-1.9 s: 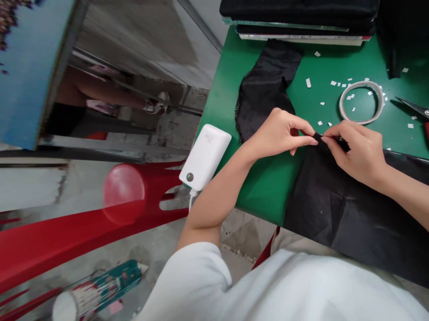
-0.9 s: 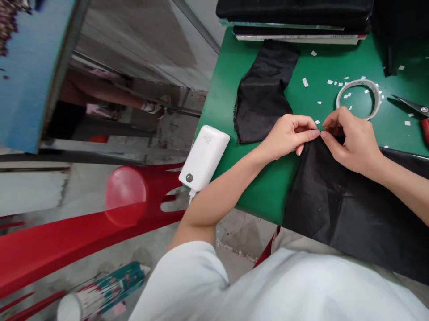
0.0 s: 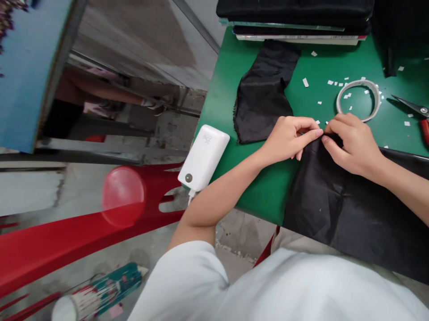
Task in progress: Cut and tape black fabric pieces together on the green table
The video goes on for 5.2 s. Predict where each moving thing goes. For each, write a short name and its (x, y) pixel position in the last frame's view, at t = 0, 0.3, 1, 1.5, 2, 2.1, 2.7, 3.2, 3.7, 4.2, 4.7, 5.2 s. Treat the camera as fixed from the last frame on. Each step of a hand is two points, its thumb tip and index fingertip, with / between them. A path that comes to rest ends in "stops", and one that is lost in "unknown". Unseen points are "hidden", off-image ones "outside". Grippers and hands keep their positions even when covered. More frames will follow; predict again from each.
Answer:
roll of white tape: (358, 101) (358, 101) (358, 101) (358, 101) (358, 101) (358, 101) (356, 101) (331, 109) (323, 106) (319, 113) (318, 114) (326, 121)
left hand: (331, 134)/(319, 141) (326, 132)/(314, 143) (312, 153)/(291, 153) (303, 164)/(298, 158) (316, 164)/(295, 162) (313, 162)/(295, 162) (323, 158)/(301, 153) (318, 120)/(317, 88) (318, 117)/(315, 87) (307, 105)/(313, 95) (298, 97)/(308, 91) (327, 129)/(322, 129)
right hand: (324, 137)/(325, 142) (323, 137)/(325, 143) (326, 135)/(333, 144) (328, 133)/(337, 145) (327, 134)/(335, 145) (329, 131)/(334, 140) (345, 119)/(345, 120) (336, 127)/(337, 128) (329, 133)/(326, 132) (329, 130)/(324, 132) (331, 129)/(326, 134) (325, 131)/(323, 133)

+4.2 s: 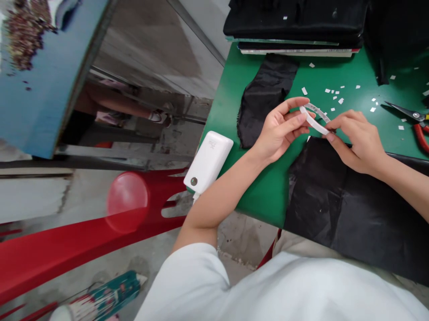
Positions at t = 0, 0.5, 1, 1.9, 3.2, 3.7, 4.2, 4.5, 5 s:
roll of white tape: (316, 119) (316, 120) (323, 127) (332, 121) (331, 119) (314, 101) (309, 103) (311, 105) (320, 112)
scissors with red and yellow handles: (417, 118) (417, 118) (417, 118) (417, 118) (417, 118) (417, 118) (406, 91) (383, 93) (362, 112)
left hand: (305, 112)/(311, 102) (297, 104)/(307, 99) (324, 134)/(320, 134) (318, 136)/(318, 136) (317, 136)/(323, 131) (309, 116)/(301, 104) (307, 112)/(297, 100) (310, 116)/(302, 101) (318, 126)/(311, 110)
right hand: (326, 134)/(322, 136) (328, 134)/(324, 138) (323, 135)/(321, 137) (324, 133)/(324, 133) (327, 124)/(334, 110) unknown

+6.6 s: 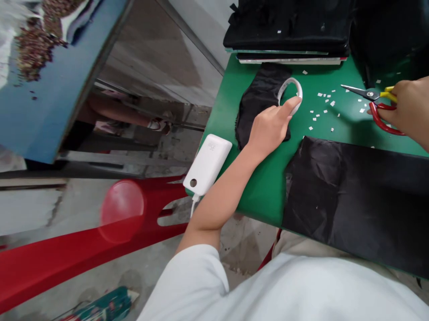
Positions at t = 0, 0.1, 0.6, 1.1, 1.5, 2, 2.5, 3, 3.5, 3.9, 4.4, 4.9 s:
scissors with red and yellow handles: (376, 96) (380, 100) stops
left hand: (289, 117)/(298, 102) (288, 119)/(298, 101) (313, 139)/(311, 118) (310, 139)/(309, 117) (312, 155)/(311, 133) (310, 162)/(313, 141) (314, 159)/(313, 145) (312, 161)/(309, 143) (311, 162)/(309, 144) (316, 154)/(309, 140) (319, 149)/(317, 138) (307, 142)/(300, 135)
right hand: (364, 103)/(403, 105) (366, 101)/(408, 107) (380, 114)/(397, 110) (312, 140)/(312, 142) (312, 140)/(317, 149) (319, 153)/(332, 164) (322, 154)/(337, 165) (316, 155)/(337, 163) (314, 157)/(337, 162) (310, 163)/(335, 162) (310, 151)/(312, 143) (310, 138)/(320, 143)

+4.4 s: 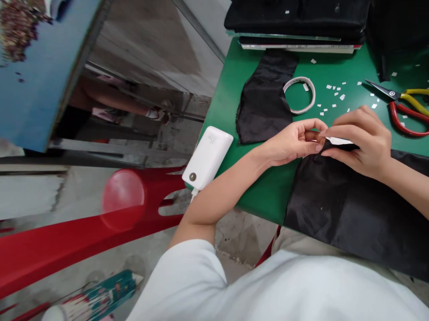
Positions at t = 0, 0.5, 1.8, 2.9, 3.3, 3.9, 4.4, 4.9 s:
left hand: (330, 148)/(325, 136) (316, 140)/(308, 131) (302, 182)/(294, 156) (309, 174)/(297, 158) (308, 174)/(292, 155) (307, 177)/(293, 154) (308, 178)/(297, 160) (306, 179)/(302, 172)
right hand: (319, 150)/(321, 141) (319, 136)/(330, 141) (312, 128)/(317, 127) (312, 126)/(319, 128) (310, 132)/(306, 133) (306, 165)/(304, 167) (309, 167)/(318, 173) (329, 188)/(325, 192)

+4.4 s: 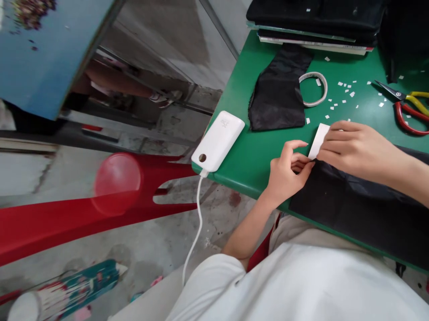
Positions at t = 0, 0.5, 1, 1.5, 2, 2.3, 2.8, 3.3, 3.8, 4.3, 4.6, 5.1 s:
left hand: (315, 164)/(306, 147) (316, 163)/(310, 158) (324, 166)/(320, 168) (326, 172)/(323, 175) (321, 178)/(324, 179) (321, 178)/(328, 172) (318, 174)/(323, 174) (318, 172)/(323, 172) (320, 171)/(321, 171) (321, 173)/(315, 179) (320, 173)/(316, 180) (324, 176)/(323, 177)
right hand: (320, 152)/(325, 160) (337, 172)/(332, 177) (351, 177)/(342, 184) (349, 178)/(342, 185) (345, 181)/(340, 184) (345, 182)/(340, 183) (345, 182)/(339, 182) (341, 182)/(338, 182) (341, 181)/(338, 182) (345, 181)/(339, 182) (341, 180)/(339, 181) (341, 185)/(340, 185)

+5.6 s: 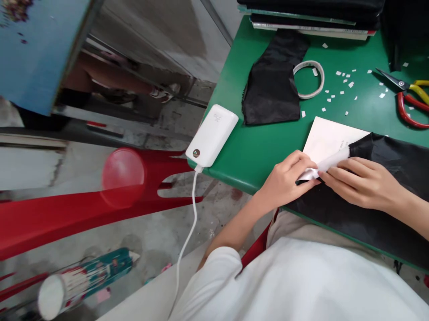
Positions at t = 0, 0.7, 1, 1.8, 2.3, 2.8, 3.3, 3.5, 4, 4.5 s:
left hand: (318, 179)/(316, 172) (316, 179)/(314, 179) (316, 180)/(317, 177) (315, 180)/(318, 176) (315, 181)/(318, 178) (315, 180)/(317, 178) (315, 179)/(317, 176) (316, 180)/(318, 176) (316, 181)/(319, 180) (316, 179)/(318, 176)

